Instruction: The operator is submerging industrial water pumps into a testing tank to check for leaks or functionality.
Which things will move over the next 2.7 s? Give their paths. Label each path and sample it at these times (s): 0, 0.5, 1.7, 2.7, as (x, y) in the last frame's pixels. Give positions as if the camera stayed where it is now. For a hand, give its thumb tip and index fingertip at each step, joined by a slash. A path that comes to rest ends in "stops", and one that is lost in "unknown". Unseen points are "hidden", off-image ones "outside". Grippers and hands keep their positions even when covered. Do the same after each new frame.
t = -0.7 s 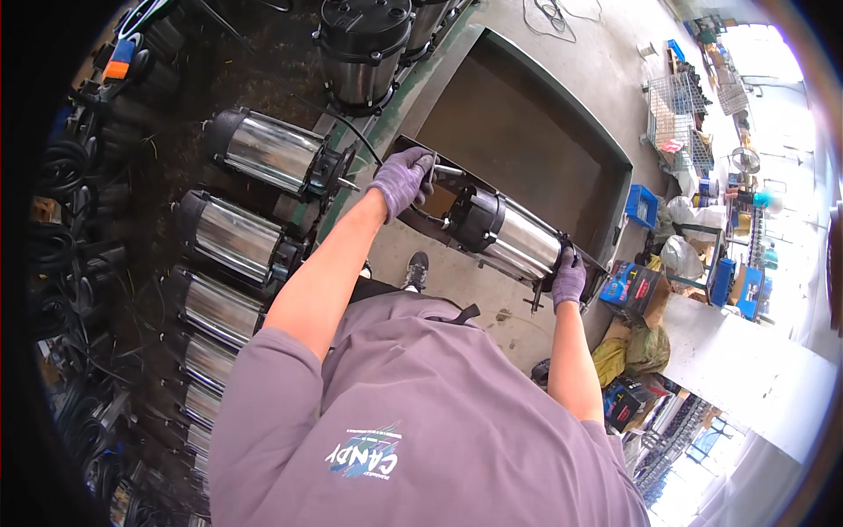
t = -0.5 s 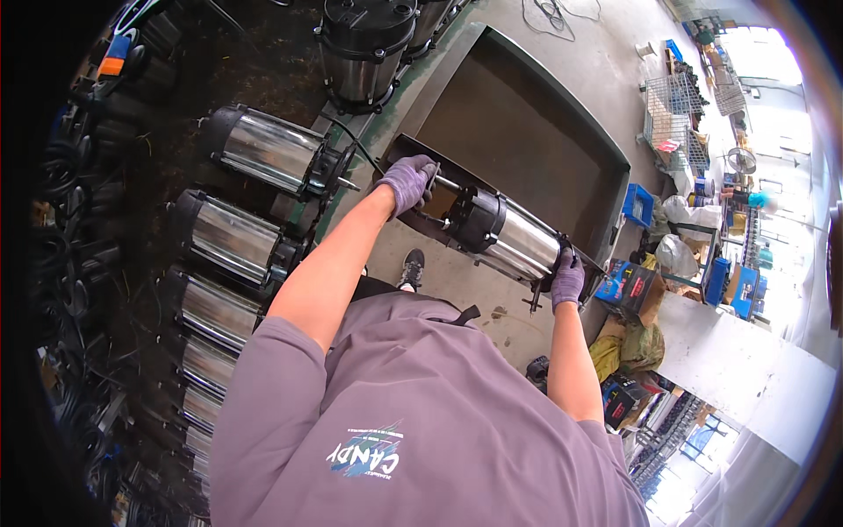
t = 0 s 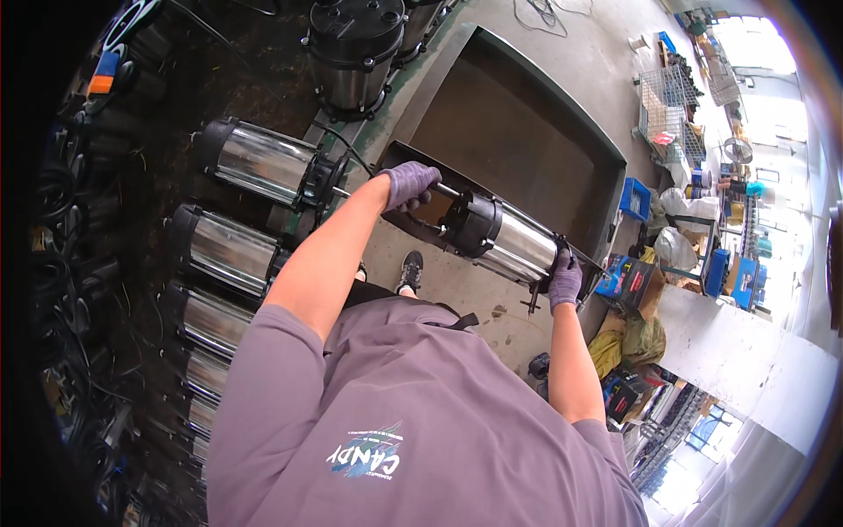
left hand: (441, 174)/(434, 190) (429, 196)/(421, 185) (425, 194)/(425, 173) (428, 190)/(410, 174)

